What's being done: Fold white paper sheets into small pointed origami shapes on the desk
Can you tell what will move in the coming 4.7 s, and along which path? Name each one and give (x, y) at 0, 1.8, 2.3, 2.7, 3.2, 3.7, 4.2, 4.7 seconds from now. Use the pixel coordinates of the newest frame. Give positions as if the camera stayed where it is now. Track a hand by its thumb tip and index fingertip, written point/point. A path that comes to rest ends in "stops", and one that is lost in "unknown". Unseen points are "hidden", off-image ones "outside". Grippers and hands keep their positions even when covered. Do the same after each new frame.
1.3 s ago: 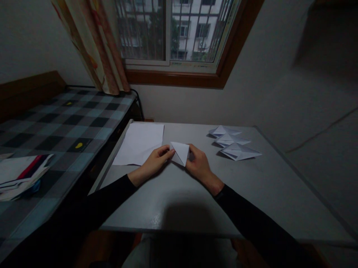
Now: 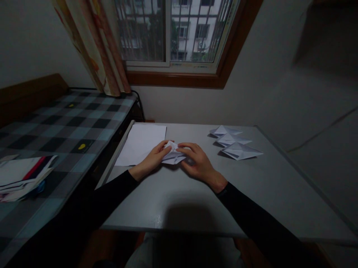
white origami paper boat: (173, 153) (185, 151) (177, 163) (168, 161) (179, 148) (180, 158) (178, 149) (175, 143)
left hand: (173, 146)/(174, 143) (180, 151)/(181, 147) (182, 153)/(181, 159) (172, 148)/(173, 153) (166, 145)/(175, 148) (180, 166)/(177, 153) (176, 153)/(175, 150) (153, 132)/(148, 137)
right hand: (181, 161)/(175, 150) (185, 154)/(184, 150) (184, 157)/(177, 145) (175, 166)/(175, 156) (183, 155)/(184, 156) (182, 157)/(184, 159) (191, 145)/(193, 147) (207, 136)/(210, 139)

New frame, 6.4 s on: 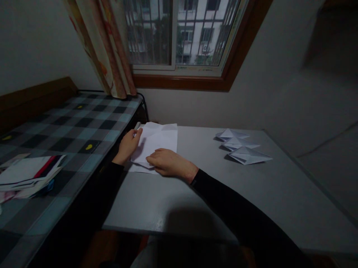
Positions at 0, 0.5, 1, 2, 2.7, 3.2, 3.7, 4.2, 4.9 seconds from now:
white origami paper boat: (156, 143) (155, 148) (154, 149) (148, 147) stops
white origami paper boat: (248, 156) (248, 156) (248, 156) (244, 155) (184, 155) (183, 157) (186, 151) (184, 154) (184, 155)
left hand: (143, 130)/(141, 134) (145, 142)/(147, 137) (153, 148)/(150, 142) (170, 151)/(167, 142) (182, 161)/(184, 149) (182, 163)/(185, 150) (175, 153)/(177, 144) (176, 158)/(183, 147) (181, 161)/(182, 160)
right hand: (155, 165)/(152, 167) (167, 153)/(163, 150) (164, 161)/(163, 145) (247, 161)/(242, 156) (188, 157)/(184, 154) (188, 157)/(186, 155) (189, 157)/(191, 145) (193, 158)/(187, 144) (188, 159)/(186, 158)

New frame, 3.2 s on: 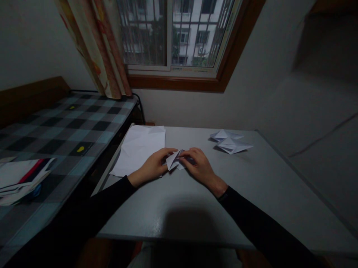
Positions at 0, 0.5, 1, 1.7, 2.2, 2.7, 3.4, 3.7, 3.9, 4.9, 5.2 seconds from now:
left hand: (174, 165)/(178, 152) (168, 155)/(170, 146) (169, 160)/(176, 149) (173, 163)/(175, 162) (174, 155)/(173, 158) (177, 158)/(180, 160) (179, 163)/(179, 163) (177, 159)/(174, 167) (173, 152)/(175, 165) (171, 149)/(170, 151) (170, 146)/(168, 150)
right hand: (181, 159)/(179, 157) (181, 159)/(184, 146) (187, 160)/(180, 146) (181, 161)/(179, 160) (180, 161)/(178, 159) (181, 160)/(178, 157) (184, 164)/(171, 149) (174, 165)/(172, 150) (176, 163)/(173, 149) (181, 167)/(181, 147) (181, 167)/(183, 142)

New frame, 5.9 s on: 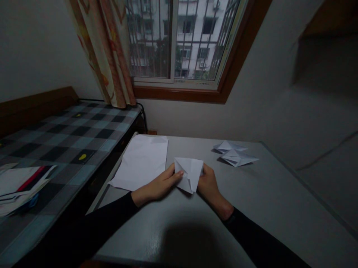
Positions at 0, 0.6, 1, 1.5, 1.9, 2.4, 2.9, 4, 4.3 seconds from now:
white origami paper boat: (189, 173) (175, 183) (170, 180) (183, 170) (186, 168) (188, 161) (183, 157) (143, 159) (145, 162)
left hand: (182, 172)/(187, 165) (181, 166)/(180, 176) (175, 163)/(175, 172) (177, 181)/(180, 170) (181, 172)/(181, 169) (165, 152)/(161, 155) (154, 147)/(149, 156) (140, 151)/(136, 146) (139, 154)/(136, 148)
right hand: (186, 171)/(185, 164) (187, 179)/(177, 164) (176, 188)/(176, 176) (180, 183)/(183, 179) (190, 168)/(192, 168) (213, 150)/(214, 153) (212, 150)/(214, 154) (140, 189)/(136, 178) (163, 169)/(159, 158)

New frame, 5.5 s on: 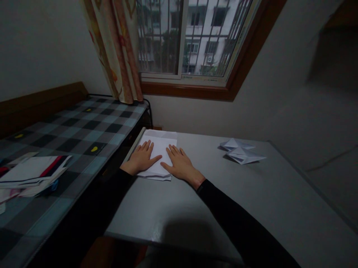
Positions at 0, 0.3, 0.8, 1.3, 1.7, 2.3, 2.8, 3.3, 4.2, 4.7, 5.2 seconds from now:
white origami paper boat: (243, 156) (243, 156) (242, 156) (197, 167) (193, 167) (192, 153) (189, 161) (189, 166) (194, 166) (196, 172) (194, 175)
left hand: (159, 157)/(153, 145) (161, 156)/(153, 144) (181, 160)/(180, 150) (191, 172)/(190, 159) (189, 168)/(192, 162) (178, 151)/(176, 151) (185, 163)/(184, 158) (189, 166)/(187, 167) (193, 166)/(191, 166) (196, 172)/(195, 173) (197, 175)/(195, 174)
right hand: (161, 164)/(166, 149) (193, 165)/(191, 154) (244, 158)/(240, 155) (199, 169)/(195, 168) (193, 166)/(190, 163) (198, 162)/(202, 152) (196, 163)/(195, 160) (195, 164)/(194, 165) (189, 170)/(188, 165) (193, 168)/(192, 167) (192, 171)/(188, 166)

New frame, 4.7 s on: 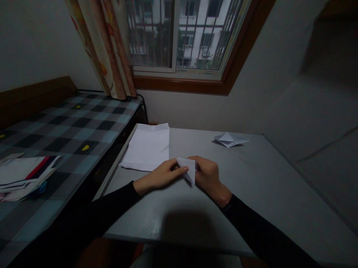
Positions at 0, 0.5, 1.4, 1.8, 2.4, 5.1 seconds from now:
white origami paper boat: (187, 169) (185, 173) (180, 165) (184, 159) (181, 164) (175, 174)
left hand: (188, 169)/(188, 169) (190, 171)/(188, 170) (181, 158)/(181, 154) (181, 162)/(180, 160) (182, 161)/(178, 159) (180, 157)/(181, 165)
right hand: (186, 164)/(185, 163) (185, 167)/(181, 162) (186, 167)/(186, 162) (189, 166)/(190, 166) (184, 165)/(185, 162) (184, 174)/(179, 162)

